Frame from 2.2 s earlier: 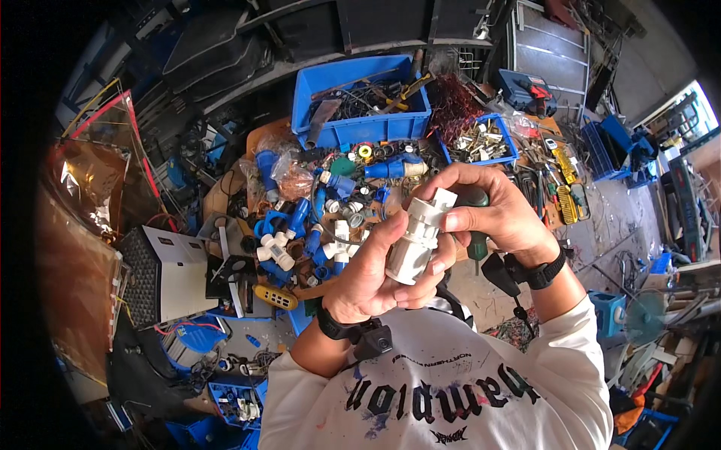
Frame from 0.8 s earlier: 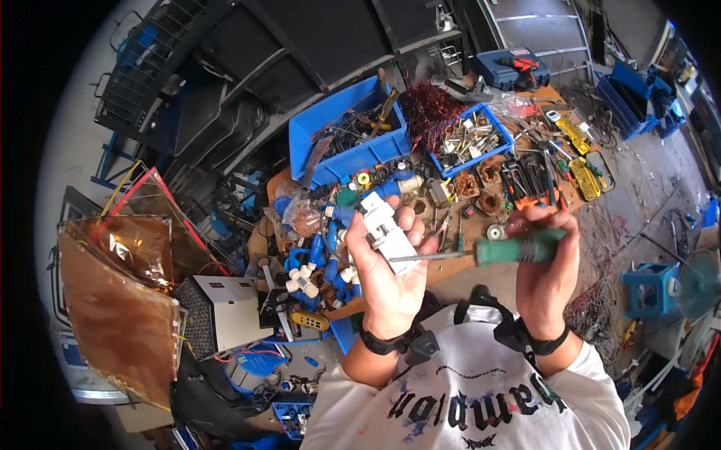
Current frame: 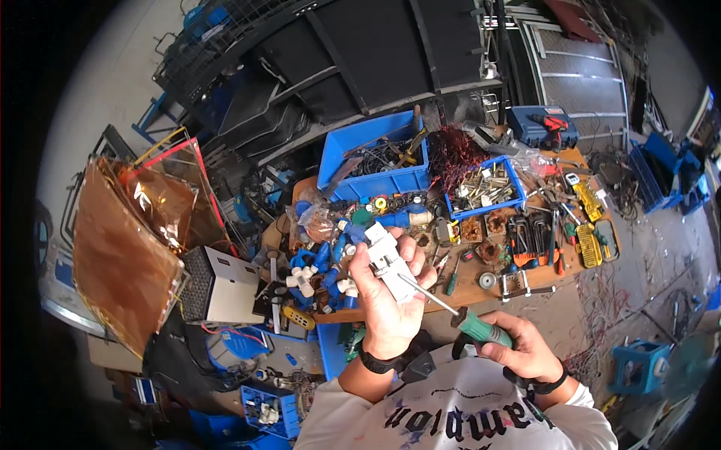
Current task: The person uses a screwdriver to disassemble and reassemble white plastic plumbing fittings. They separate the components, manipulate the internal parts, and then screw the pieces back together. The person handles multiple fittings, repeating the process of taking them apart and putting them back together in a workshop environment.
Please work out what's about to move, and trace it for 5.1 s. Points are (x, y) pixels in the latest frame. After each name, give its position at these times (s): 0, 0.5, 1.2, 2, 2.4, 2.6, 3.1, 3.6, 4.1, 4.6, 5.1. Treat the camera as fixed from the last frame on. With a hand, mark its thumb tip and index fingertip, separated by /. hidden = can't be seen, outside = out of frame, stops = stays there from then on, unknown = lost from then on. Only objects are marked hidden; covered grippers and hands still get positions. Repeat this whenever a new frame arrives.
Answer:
green-handled screwdriver: (467, 322) (477, 324) (486, 334) (486, 332) (486, 334) (487, 337) (490, 335) (486, 330) (483, 329) (477, 330) (478, 334)
white plastic fitting body: (395, 274) (409, 283) (418, 293) (413, 305) (414, 304) (411, 306) (409, 301) (406, 296) (407, 290) (410, 292) (413, 293)
white plastic fitting cap: (380, 240) (387, 246) (395, 256) (388, 271) (394, 269) (389, 269) (394, 265) (395, 261) (388, 259) (393, 259) (395, 261)
left hand: (358, 246)/(397, 234) (365, 255)/(404, 241) (373, 265)/(414, 246) (366, 282)/(407, 263) (369, 280)/(396, 253) (358, 284)/(377, 248) (354, 274)/(387, 244) (354, 265)/(389, 240) (361, 260)/(382, 241) (367, 261)/(385, 243) (369, 261)/(387, 245)
right hand: (483, 351)/(475, 329) (495, 352)/(483, 338) (500, 361)/(489, 344) (490, 361)/(495, 330) (500, 356)/(493, 334) (503, 359)/(496, 338) (506, 357)/(497, 337) (504, 353)/(495, 333) (501, 358)/(494, 331) (499, 357)/(486, 334) (501, 359)/(484, 338)

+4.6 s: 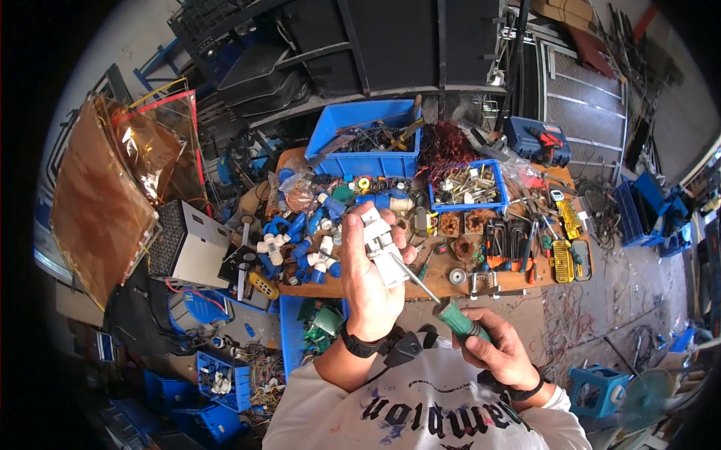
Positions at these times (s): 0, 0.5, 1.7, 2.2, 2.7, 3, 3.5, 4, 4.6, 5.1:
green-handled screwdriver: (448, 312) (448, 316) (445, 309) (445, 306) (443, 309) (470, 308) (501, 278) (492, 236) (530, 226) (532, 229)
white plastic fitting body: (386, 260) (389, 262) (385, 262) (380, 260) (379, 260) (376, 260) (410, 287) (439, 294) (448, 284) (441, 291)
white plastic fitting cap: (374, 224) (376, 225) (366, 228) (360, 225) (364, 223) (364, 221) (420, 255) (454, 274) (476, 256) (474, 260)
left hand: (348, 221)/(369, 207) (351, 221)/(371, 209) (337, 228)/(359, 212) (331, 224)/(354, 209) (336, 225)/(361, 199) (343, 229)/(354, 191) (418, 279)/(396, 189) (463, 304)/(419, 200) (462, 295)/(446, 256) (464, 301)/(444, 263)
right hand: (468, 342)/(456, 318) (470, 344)/(453, 322) (461, 343)/(455, 313) (462, 338)/(461, 310) (453, 346)/(454, 318) (474, 338)/(473, 313) (473, 318)/(487, 290) (463, 288)/(466, 244) (482, 268)/(493, 244) (479, 273)/(501, 254)

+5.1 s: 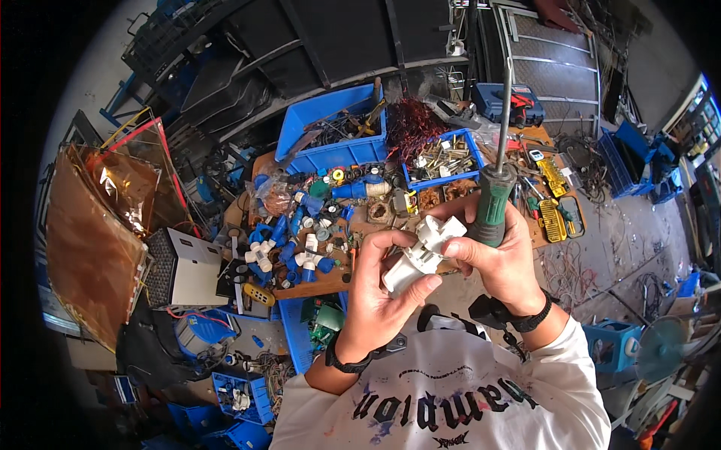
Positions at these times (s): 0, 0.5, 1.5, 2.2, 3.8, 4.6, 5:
green-handled screwdriver: (496, 189) (508, 199) (492, 174) (513, 174) (512, 178) (512, 188) (530, 190)
white plastic fitting body: (409, 270) (408, 267) (413, 258) (416, 253) (408, 259) (406, 261) (407, 268)
white plastic fitting cap: (438, 233) (439, 237) (447, 228) (452, 225) (451, 226) (453, 232) (456, 232)
left hand: (436, 277)/(409, 240) (431, 276)/(412, 241) (439, 269)/(419, 232) (435, 264)/(421, 232) (438, 251)/(431, 243) stops
right hand: (443, 245)/(466, 222) (445, 251)/(473, 226) (454, 227)/(468, 205) (457, 233)/(481, 211) (456, 233)/(477, 207) (450, 252)/(480, 218) (460, 250)/(491, 221)

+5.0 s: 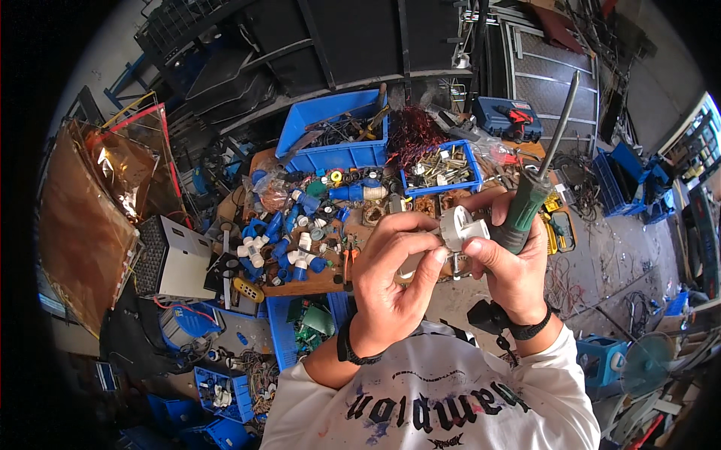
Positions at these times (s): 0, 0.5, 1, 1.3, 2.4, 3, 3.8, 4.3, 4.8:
green-handled screwdriver: (531, 192) (519, 194) (530, 196) (531, 198) (456, 185) (328, 131) (298, 134) (303, 140) (295, 145)
white plastic fitting body: (412, 260) (411, 264) (410, 264) (411, 261) (372, 253) (310, 212) (279, 198) (282, 209) (277, 220)
white plastic fitting cap: (461, 228) (457, 234) (458, 231) (460, 228) (415, 230) (318, 179) (287, 168) (289, 172) (282, 180)
left hand: (443, 249)/(435, 241) (439, 255)/(434, 248) (438, 251)/(433, 244) (441, 248)/(436, 240) (394, 242)/(390, 237) (322, 219)/(316, 196) (285, 203)/(296, 190) (284, 219)/(301, 199) (278, 234)/(295, 214)
right hand: (465, 244)/(493, 220) (463, 246)/(488, 223) (466, 240)/(492, 222) (472, 234)/(490, 220) (413, 245)/(423, 208) (309, 166)/(329, 162) (267, 188)/(306, 147) (275, 184)/(305, 157) (268, 188)/(299, 171)

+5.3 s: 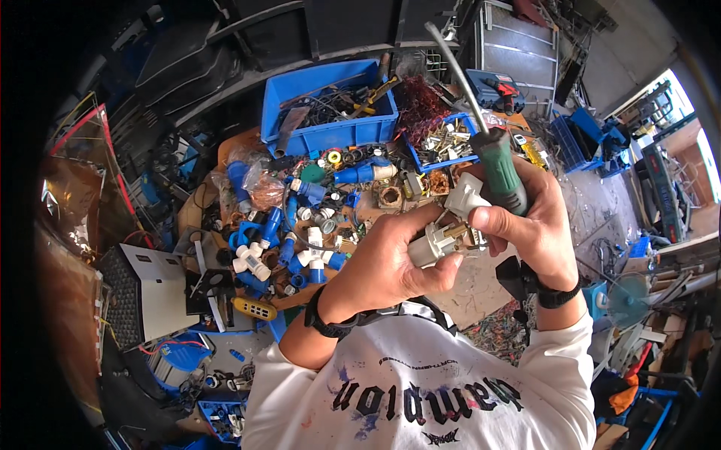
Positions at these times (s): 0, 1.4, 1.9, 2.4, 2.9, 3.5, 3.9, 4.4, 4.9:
green-handled screwdriver: (493, 151) (484, 171) (490, 214) (485, 189) (478, 192) (470, 173) (467, 170) (482, 180) (487, 174)
white plastic fitting cap: (465, 198) (461, 207) (458, 224) (464, 217) (455, 212) (450, 202) (453, 205) (450, 211) (451, 220)
left hand: (461, 265)/(459, 232) (452, 253)/(439, 219) (452, 257)/(441, 211) (458, 267)/(451, 225) (450, 262)/(442, 227) (438, 257)/(436, 226) (444, 256)/(440, 227) (452, 280)/(450, 234) (444, 276)/(459, 269)
right hand: (467, 216)/(469, 181) (458, 237)/(466, 181) (457, 254)/(477, 211) (461, 239)/(476, 194) (450, 228)/(470, 182) (452, 215)/(465, 180) (456, 212)/(466, 182) (464, 240)/(456, 184) (466, 223)/(456, 187)

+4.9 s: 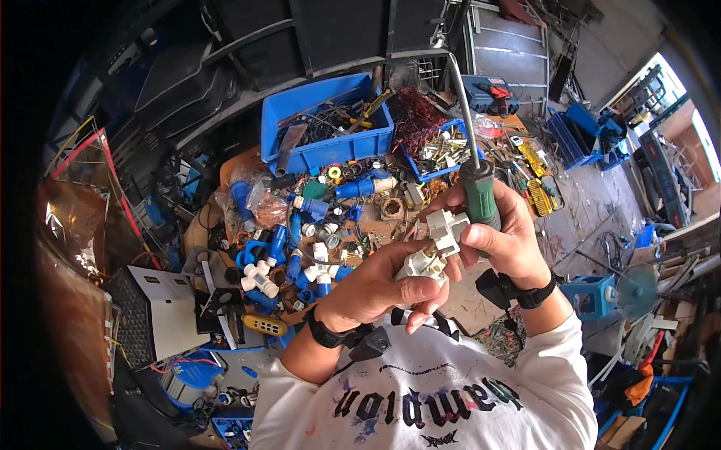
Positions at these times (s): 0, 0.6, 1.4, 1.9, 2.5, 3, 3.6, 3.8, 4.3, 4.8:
green-handled screwdriver: (478, 183) (462, 171) (458, 178) (495, 180) (499, 187) (480, 182) (477, 182) (490, 189) (483, 189) (484, 206)
white plastic fitting body: (420, 268) (414, 264) (407, 267) (408, 262) (409, 256) (413, 261) (412, 255) (406, 253) (415, 265) (413, 268)
white plastic fitting cap: (445, 231) (428, 216) (431, 218) (445, 216) (451, 227) (446, 229) (444, 226) (445, 226) (447, 233) (445, 241)
left hand: (439, 285)/(457, 277) (444, 271)/(436, 237) (411, 238)/(437, 261) (410, 231)/(440, 255) (439, 264)/(440, 254) (444, 271)/(432, 251) (442, 264)/(430, 246) (436, 262)/(425, 248) (447, 272)/(431, 252) (447, 282)/(425, 249)
right hand: (459, 233)/(449, 198) (441, 205)/(446, 201) (445, 243)/(425, 189) (455, 232)/(448, 196) (470, 215)/(455, 210) (465, 205)/(446, 213) (461, 209)/(448, 211) (459, 221)/(449, 209) (461, 216)/(451, 217) (454, 241)/(450, 223)

